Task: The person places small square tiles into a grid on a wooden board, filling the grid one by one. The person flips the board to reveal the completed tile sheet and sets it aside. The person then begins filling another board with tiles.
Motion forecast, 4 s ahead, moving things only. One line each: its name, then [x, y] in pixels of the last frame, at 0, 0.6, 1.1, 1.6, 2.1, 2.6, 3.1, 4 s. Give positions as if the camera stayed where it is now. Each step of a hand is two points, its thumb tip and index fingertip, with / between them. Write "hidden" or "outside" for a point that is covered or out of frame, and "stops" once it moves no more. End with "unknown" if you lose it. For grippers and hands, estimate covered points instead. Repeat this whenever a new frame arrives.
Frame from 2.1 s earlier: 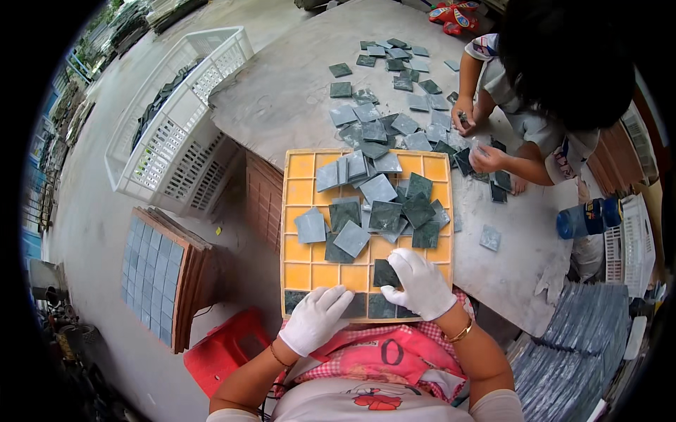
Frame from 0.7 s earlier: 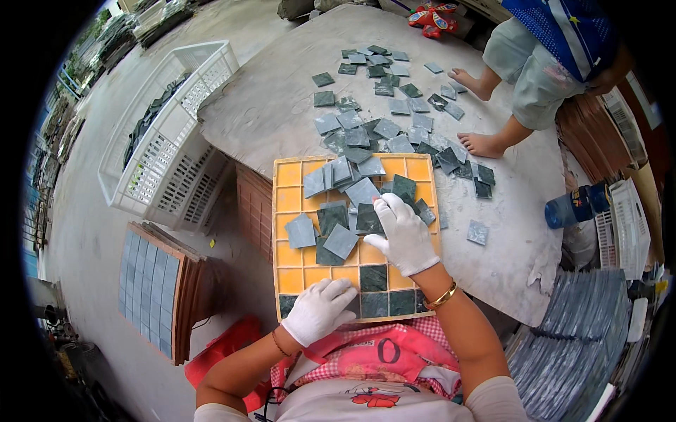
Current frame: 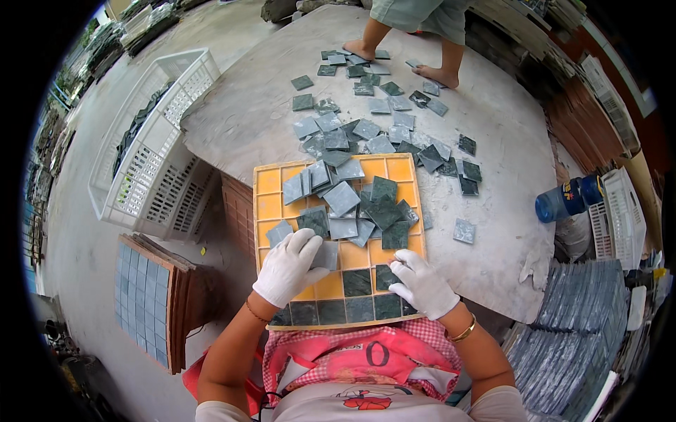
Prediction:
gray-green square tile: [324, 255] [320, 287] [325, 278] [330, 284] stops
dark green square tile: [395, 235] [393, 237] [408, 268] [409, 275] stops
dark green square tile: [308, 257] [308, 257] [308, 257] [308, 257] [303, 256] [297, 284] stops
gray-green square tile: [280, 234] [280, 234] [280, 234] [280, 234] [276, 238] [262, 262] [274, 289] [277, 288]
gray-green square tile: hidden hidden hidden hidden hidden [284, 239] [284, 239] [270, 243]
left hand: [319, 272]/[319, 242] [322, 303]/[315, 278] [324, 292]/[321, 265] [327, 297]/[329, 272] [290, 265]/[281, 231] [273, 273]/[267, 252] [282, 302]/[275, 277] [270, 258]/[268, 237]
right hand: [392, 287]/[393, 265] [400, 254]/[401, 220] [422, 279]/[418, 253] [411, 291]/[415, 265] [322, 272]/[320, 241] [320, 296]/[313, 268] [317, 298]/[308, 275] [314, 246]/[313, 216]

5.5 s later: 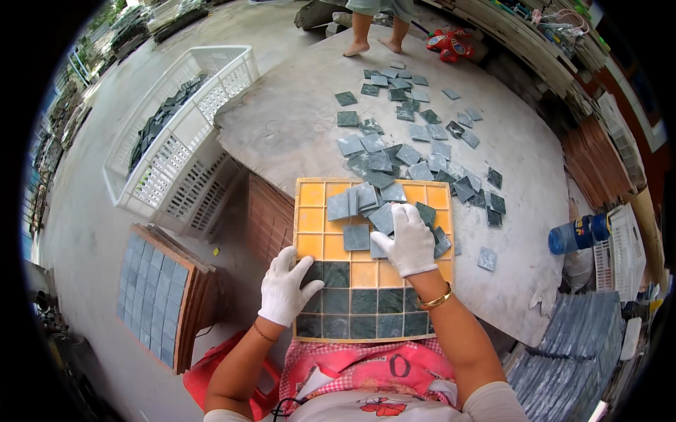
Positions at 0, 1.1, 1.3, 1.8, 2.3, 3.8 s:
gray-green square tile: [313, 273] [315, 274] [314, 274] [186, 165] hidden hidden
gray-green square tile: [384, 218] [370, 275] [370, 275] [372, 276] [323, 274] [312, 275]
gray-green square tile: [357, 237] [357, 237] [357, 237] [357, 237] [357, 237] [367, 274]
left hand: [318, 283]/[309, 258] [316, 289]/[312, 256] [312, 288]/[310, 256] [183, 180]/[186, 175] [291, 267]/[286, 249] [324, 289]/[323, 272]
right hand: [377, 234]/[395, 207] [377, 289]/[378, 263] [378, 288]/[378, 262] [378, 289]/[379, 264] [332, 290]/[328, 264] [375, 267]/[371, 256]

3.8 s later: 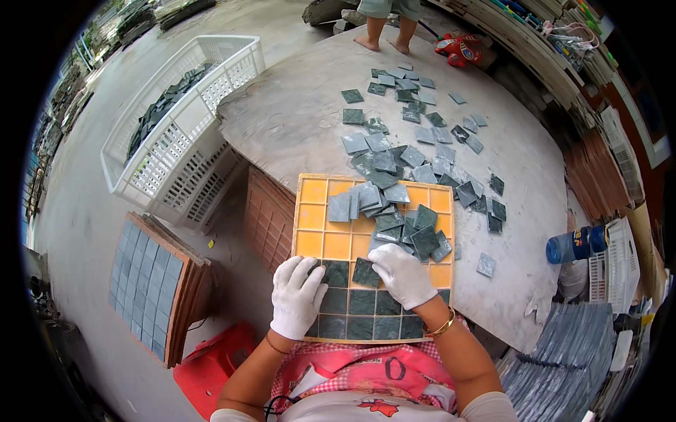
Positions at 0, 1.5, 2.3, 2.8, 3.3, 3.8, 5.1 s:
dark green square tile: [426, 243] [426, 243] [425, 247] [415, 277] stops
gray-green square tile: hidden [369, 198] [371, 239] [371, 239] [371, 239] [371, 239] [389, 275]
left hand: [322, 286]/[322, 269] [362, 216]/[363, 185] [353, 284]/[357, 261] [355, 294]/[363, 268] [363, 336]/[372, 311] [375, 304]/[371, 272] [357, 296]/[363, 276]
right hand: [375, 267]/[372, 255] [389, 285]/[391, 271] [423, 262]/[426, 235] [418, 288]/[418, 269] [414, 285]/[414, 272] [389, 289]/[394, 278] [388, 280]/[396, 261]

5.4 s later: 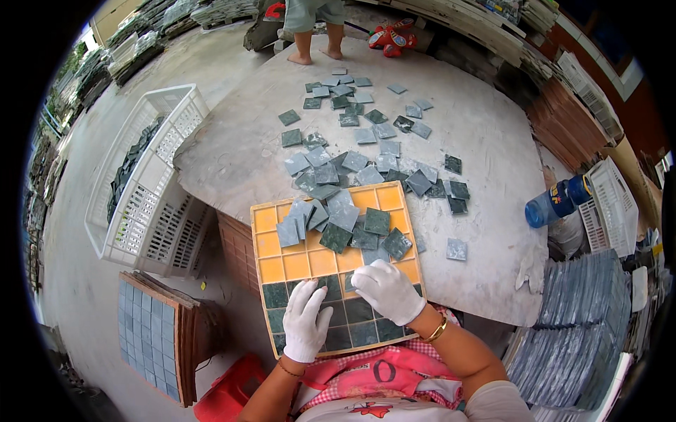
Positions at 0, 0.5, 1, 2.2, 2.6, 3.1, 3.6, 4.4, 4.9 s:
white-flecked green tile: [396, 244] [396, 244] [396, 244] [396, 244] [398, 245] [409, 274] stops
dark green square tile: [457, 206] [457, 206] [453, 206] [319, 262] [324, 262] hidden hidden hidden [320, 263]
dark green square tile: [335, 237] [335, 237] [335, 237] [335, 237] [335, 237] [336, 237] [349, 263] [353, 257] hidden
gray-green square tile: hidden hidden hidden [363, 238] [363, 238] [363, 238] [363, 238] [407, 234] [401, 244]
left hand: [328, 310]/[326, 291] [352, 300]/[346, 272] [348, 309]/[345, 283] [317, 291]/[312, 279] [325, 276]/[322, 261] [337, 250]/[323, 219] [344, 280]/[346, 255] [350, 275]/[350, 259] [371, 264]/[371, 246]
right hand: [359, 292]/[358, 280] [373, 287]/[371, 275] [446, 213]/[469, 201] [333, 271]/[332, 261] [400, 256]/[407, 233] [418, 283]/[411, 262] [388, 270]/[393, 250] [413, 223]/[412, 216] [409, 254]/[407, 240]

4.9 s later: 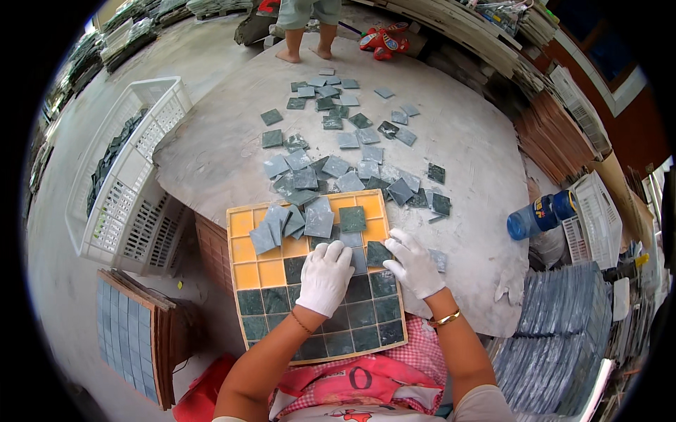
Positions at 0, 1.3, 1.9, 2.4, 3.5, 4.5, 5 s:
dark green square tile: hidden [354, 236] [374, 234] [378, 231] [385, 233] hidden hidden
left hand: [348, 272]/[349, 253] [354, 282]/[354, 258] [356, 282]/[354, 265] [377, 290]/[371, 261] [328, 237]/[323, 210] [317, 236]/[314, 205] [306, 248]/[311, 216]
right hand: [387, 262]/[386, 249] [354, 234]/[357, 221] [380, 249]/[383, 238] [369, 233]/[386, 203] [386, 217]/[382, 189] [362, 222]/[352, 195] [327, 236]/[316, 202]

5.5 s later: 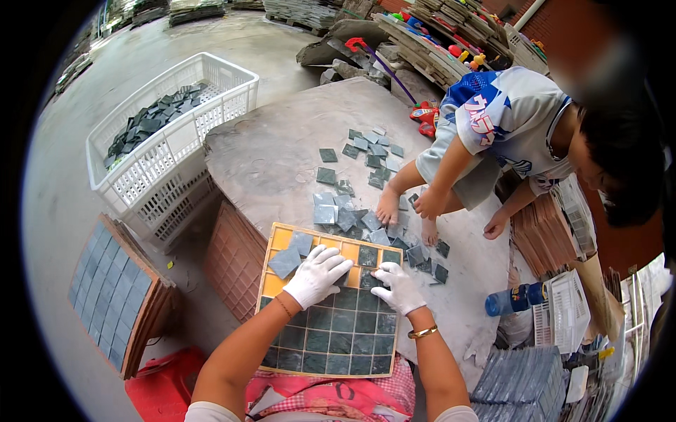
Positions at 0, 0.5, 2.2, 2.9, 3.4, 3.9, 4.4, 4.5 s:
light gray square tile: hidden [340, 274] [319, 281] [307, 301] stops
dark green square tile: hidden hidden [337, 229] [294, 237] [294, 238] [290, 239] stops
left hand: [336, 290]/[351, 262] [324, 281]/[327, 262] [323, 291]/[318, 272] [287, 249]/[283, 224] [294, 246]/[292, 223] [286, 246]/[292, 229] [293, 278]/[282, 244] [294, 289]/[285, 256]
right hand: [376, 289]/[376, 274] [344, 284]/[346, 265] [348, 224]/[344, 215] [307, 235]/[304, 221] [338, 244]/[335, 231] [370, 248]/[362, 240] [323, 270]/[332, 246] [327, 273]/[335, 248]

